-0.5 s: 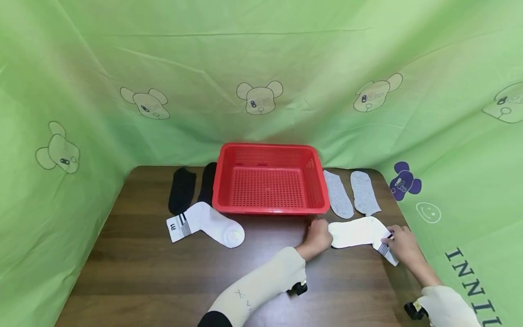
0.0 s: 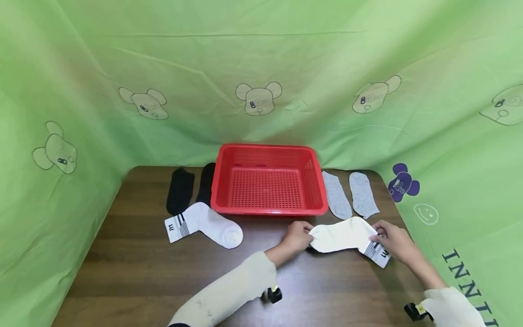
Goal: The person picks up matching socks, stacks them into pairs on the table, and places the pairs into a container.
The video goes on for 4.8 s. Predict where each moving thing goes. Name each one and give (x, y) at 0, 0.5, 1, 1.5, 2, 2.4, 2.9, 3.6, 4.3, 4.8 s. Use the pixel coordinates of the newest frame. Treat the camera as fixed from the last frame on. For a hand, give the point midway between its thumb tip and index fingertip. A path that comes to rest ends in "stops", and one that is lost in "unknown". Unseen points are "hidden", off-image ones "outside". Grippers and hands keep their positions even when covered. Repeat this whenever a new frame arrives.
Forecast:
white sock with black stripes: (348, 234) (301, 233) (287, 234) (288, 234) (286, 235) (286, 235) (287, 234) (292, 242) stops
left hand: (320, 238) (272, 235) (258, 235) (259, 240) (267, 253) (265, 252) (265, 250) (259, 229) (261, 229) (263, 230)
right hand: (378, 236) (331, 234) (316, 234) (317, 235) (317, 255) (321, 249) (323, 246) (332, 231) (326, 225) (327, 226)

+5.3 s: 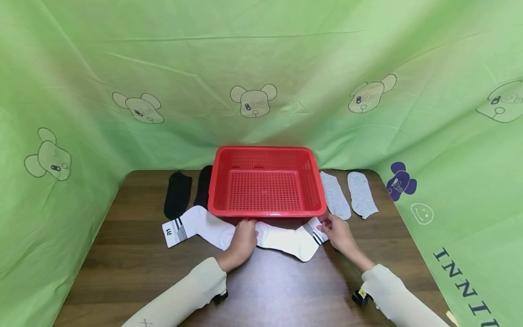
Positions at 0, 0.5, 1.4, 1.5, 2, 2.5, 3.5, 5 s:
white sock with black stripes: (201, 222) (201, 222) (201, 222) (201, 222) (201, 222) (201, 222) (202, 228) (289, 256)
left hand: (261, 231) (261, 232) (257, 230) (255, 231) (258, 232) (224, 231) (175, 237) (262, 262)
right hand: (327, 227) (327, 227) (327, 225) (325, 225) (316, 225) (279, 239) (230, 238) (331, 263)

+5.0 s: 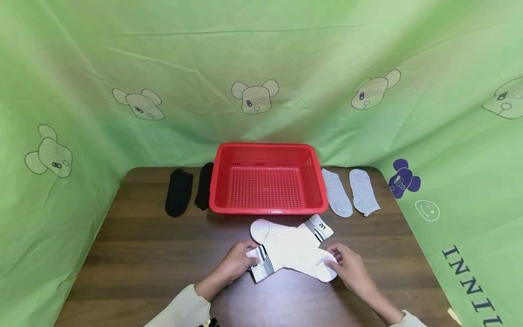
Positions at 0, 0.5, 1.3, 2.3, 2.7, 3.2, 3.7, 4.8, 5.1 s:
white sock with black stripes: (291, 253) (293, 253) (298, 254) (312, 239) (304, 243) (297, 249) (295, 250) stops
left hand: (264, 259) (268, 258) (294, 249) (289, 263) (272, 246) (266, 249) (265, 251) (270, 258) (270, 276)
right hand: (333, 261) (321, 256) (301, 259) (359, 236) (355, 248) (344, 262) (340, 262) (332, 262) (322, 271)

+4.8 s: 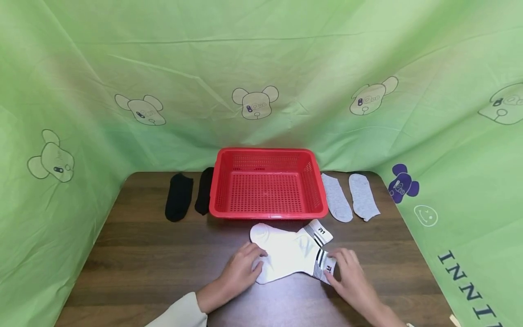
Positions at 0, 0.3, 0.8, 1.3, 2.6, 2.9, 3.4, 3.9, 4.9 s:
white sock with black stripes: (293, 256) (292, 256) (292, 256) (294, 246) (293, 244) (292, 244) (291, 243) (292, 253) (269, 194)
left hand: (270, 263) (270, 281) (269, 277) (269, 261) (257, 227) (259, 228) (263, 232) (264, 245) (235, 181)
right hand: (333, 267) (322, 277) (326, 270) (335, 257) (328, 225) (326, 224) (324, 225) (324, 240) (312, 183)

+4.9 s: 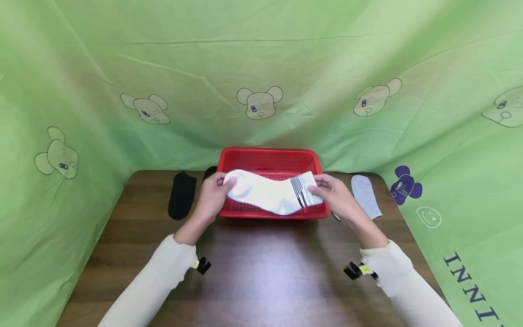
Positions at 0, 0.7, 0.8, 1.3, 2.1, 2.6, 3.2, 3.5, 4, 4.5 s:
gray ankle sock: (339, 198) (339, 198) (339, 198) (339, 198) (339, 198) (339, 198) (339, 198) (338, 198) (336, 211) (325, 229)
left hand: (239, 180) (240, 178) (242, 178) (243, 183) (241, 205) (232, 216) stops
right hand: (315, 183) (301, 174) (300, 176) (301, 181) (324, 186) (354, 221) (352, 223) (352, 224) (341, 236) (318, 251)

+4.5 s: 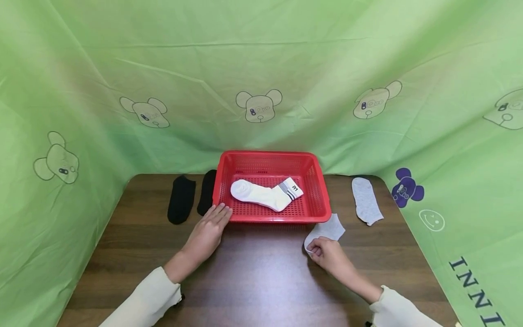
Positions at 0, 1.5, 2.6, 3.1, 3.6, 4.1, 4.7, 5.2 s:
gray ankle sock: (325, 233) (307, 248) (278, 250) (278, 250) (277, 250) (277, 249) (281, 246) (281, 242)
left hand: (231, 220) (293, 250) (258, 240) (261, 242) (263, 264) (261, 259) (262, 250) (261, 234)
right hand: (318, 255) (329, 228) (309, 249) (306, 249) (299, 263) (302, 256) (307, 247) (310, 234)

